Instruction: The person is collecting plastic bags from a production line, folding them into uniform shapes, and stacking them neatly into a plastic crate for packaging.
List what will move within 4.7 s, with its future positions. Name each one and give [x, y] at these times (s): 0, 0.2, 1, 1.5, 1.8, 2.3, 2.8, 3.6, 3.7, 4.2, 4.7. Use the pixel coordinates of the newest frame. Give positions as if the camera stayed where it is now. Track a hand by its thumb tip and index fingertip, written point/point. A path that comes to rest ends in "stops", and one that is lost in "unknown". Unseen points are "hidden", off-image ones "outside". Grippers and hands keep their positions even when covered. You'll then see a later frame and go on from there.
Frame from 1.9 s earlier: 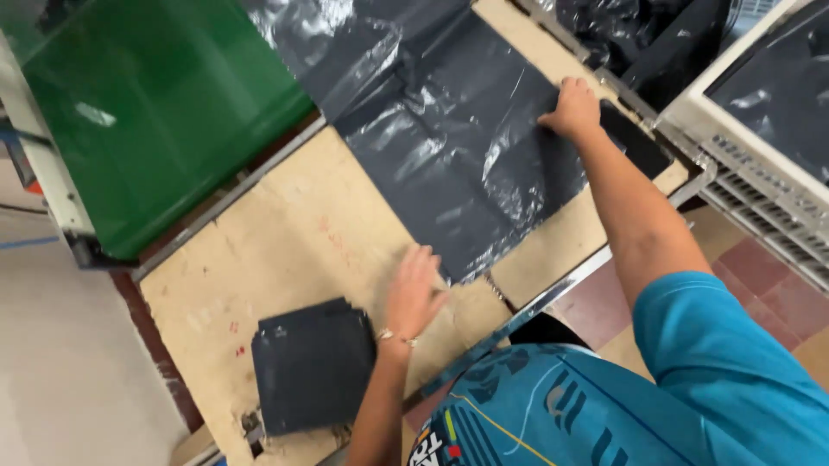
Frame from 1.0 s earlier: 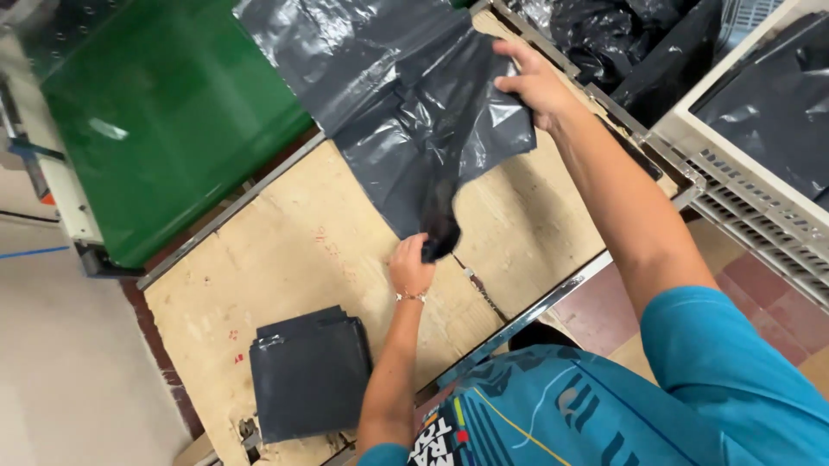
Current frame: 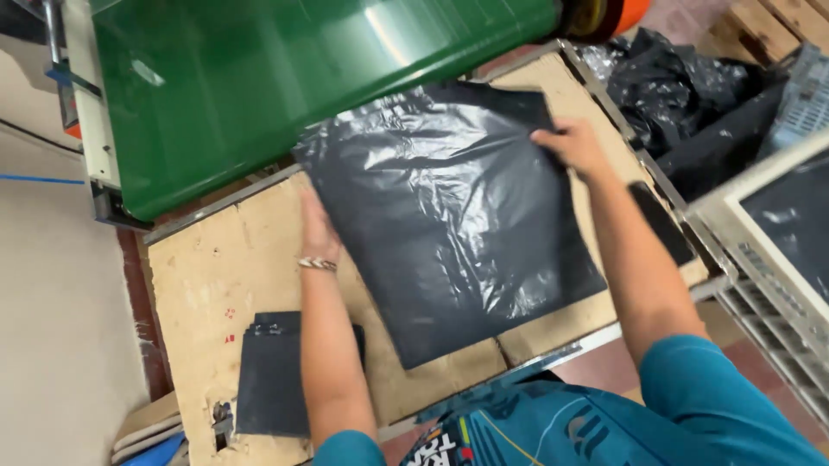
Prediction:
black plastic bag: [453, 214] [452, 218] [450, 197] [472, 249] [471, 264] [504, 251] [465, 252] [527, 246] [527, 247] [487, 304] [269, 402]
left hand: [336, 207]/[335, 212] [370, 228]/[358, 235] [485, 241]/[469, 211] [358, 229]/[395, 223] [354, 248]/[361, 246] [466, 245]/[452, 217] [448, 353]/[438, 341] [476, 237]/[463, 241] [478, 235]/[462, 230] [449, 330]/[446, 314] [233, 391]/[221, 386]
right hand: [536, 137]/[545, 139] [505, 150]/[513, 148] [488, 140]/[508, 123] [543, 218]/[541, 209] [569, 259]/[563, 255] [447, 243]/[446, 212] [483, 330]/[469, 271] [567, 285]/[567, 298] [564, 286]/[568, 300] [514, 303]/[518, 284] [325, 391]/[324, 382]

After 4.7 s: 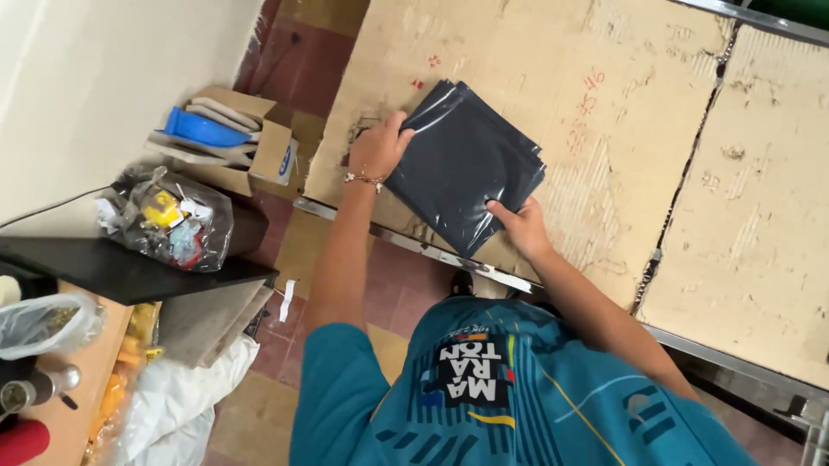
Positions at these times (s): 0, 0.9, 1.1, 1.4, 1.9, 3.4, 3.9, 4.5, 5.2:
black plastic bag: [464, 166] [487, 166] [543, 209] [806, 341] outside outside hidden hidden hidden
folded black plastic bag: hidden hidden [500, 204] [717, 303] outside hidden hidden hidden hidden
left hand: [415, 132]/[403, 119] [451, 130]/[427, 101] [486, 154]/[477, 139] [734, 290]/[745, 269] outside [732, 350]/[729, 350] [499, 251]/[497, 253] [486, 176]/[484, 174] outside
right hand: [486, 202]/[490, 195] [476, 243]/[485, 196] [548, 227]/[586, 178] [757, 339]/[780, 299] outside outside [644, 230]/[679, 213] [636, 225]/[663, 212] [790, 73]/[781, 70]

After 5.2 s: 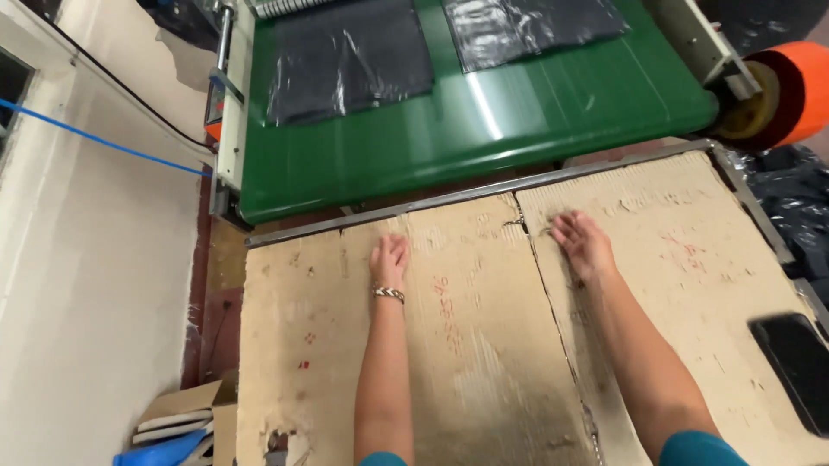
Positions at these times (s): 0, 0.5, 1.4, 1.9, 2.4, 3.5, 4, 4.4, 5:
black plastic bag: [347, 58] [359, 168] [362, 452] [389, 322] [380, 355] [387, 395] [393, 424] [401, 421] outside
black plastic bag: [534, 26] [574, 129] [632, 300] stops
left hand: [384, 235]/[389, 235] [345, 259]/[358, 254] outside [321, 421]/[291, 421] outside [272, 367]/[322, 360] [335, 377]/[305, 364] [376, 440]/[338, 404] outside
right hand: [576, 215]/[571, 210] [586, 210]/[586, 213] outside/[519, 464] [482, 355]/[500, 321] [506, 405]/[513, 357] [460, 367]/[459, 361] [437, 456]/[428, 396] [437, 380]/[439, 331] outside

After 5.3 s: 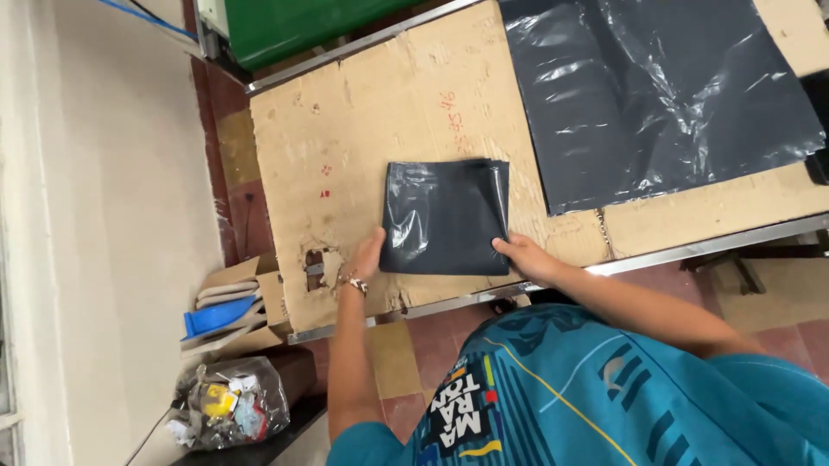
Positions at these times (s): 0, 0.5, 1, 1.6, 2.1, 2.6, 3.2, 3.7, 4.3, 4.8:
black plastic bag: [446, 217] [444, 211] [446, 218] [381, 224] [372, 228] stops
black plastic bag: [654, 91] [654, 91] [654, 91] [631, 56] [633, 23] outside [731, 99] [613, 80] [619, 66] [615, 74]
left hand: [380, 226]/[380, 233] [401, 179]/[393, 173] [402, 177]/[383, 180] [358, 201]/[331, 200] [627, 190]/[612, 141] [624, 179]/[607, 153] [546, 250]/[537, 273] [468, 68]/[500, 84] [532, 181]/[510, 186] [535, 197]/[527, 204]
right hand: [491, 236]/[489, 249] [484, 186]/[481, 149] [495, 186]/[497, 181] [689, 89]/[715, 82] [718, 62]/[757, 53] outside outside [770, 31]/[746, 15] [722, 7]/[700, 9] [747, 129]/[773, 129]

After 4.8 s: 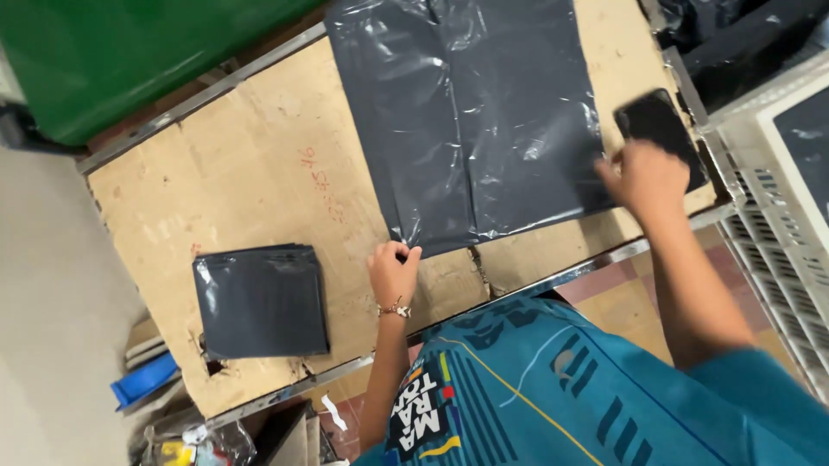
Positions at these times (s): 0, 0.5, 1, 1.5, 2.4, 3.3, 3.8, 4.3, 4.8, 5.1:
black plastic bag: [469, 116] [469, 117] [474, 120] [471, 114] [491, 180] [493, 183] [509, 209] [547, 185] [504, 242] [283, 307]
left hand: [416, 251]/[410, 259] [408, 258]/[400, 262] [453, 216]/[451, 193] [473, 144]/[457, 108] [346, 144]/[368, 149] [445, 287]/[432, 268] [462, 162]/[478, 209] [487, 164]/[467, 158] [432, 283]/[431, 276] [216, 353]/[200, 339]
right hand: [598, 158]/[621, 154] [610, 194]/[619, 196] [529, 207]/[533, 183] [523, 28]/outside [596, 190]/[589, 184] [491, 247]/[492, 182] [537, 287]/[514, 278] [579, 224]/[576, 229] [513, 252]/[519, 228] [332, 304]/[328, 279]

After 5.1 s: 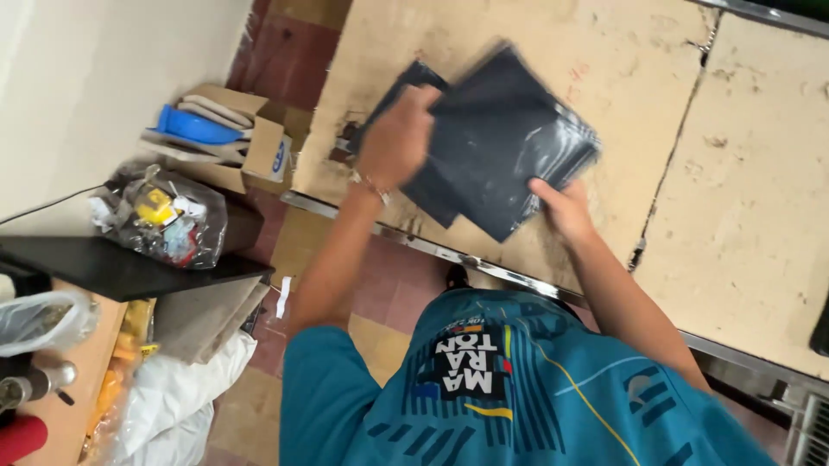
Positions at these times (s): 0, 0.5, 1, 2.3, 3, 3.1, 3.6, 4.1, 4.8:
black plastic bag: [417, 168] hidden hidden outside hidden hidden hidden hidden hidden
black plastic bag: [505, 142] [435, 140] [442, 137] outside outside outside outside hidden hidden
left hand: [438, 122]/[443, 99] [373, 100]/[371, 93] [413, 111]/[385, 87] outside [655, 317]/[652, 307] [656, 316]/[655, 306] [651, 335]/[655, 329] [627, 166]/[621, 168] outside
right hand: [532, 178]/[539, 159] [465, 164]/[478, 148] [413, 235]/[407, 193] outside outside outside outside outside outside/[794, 7]

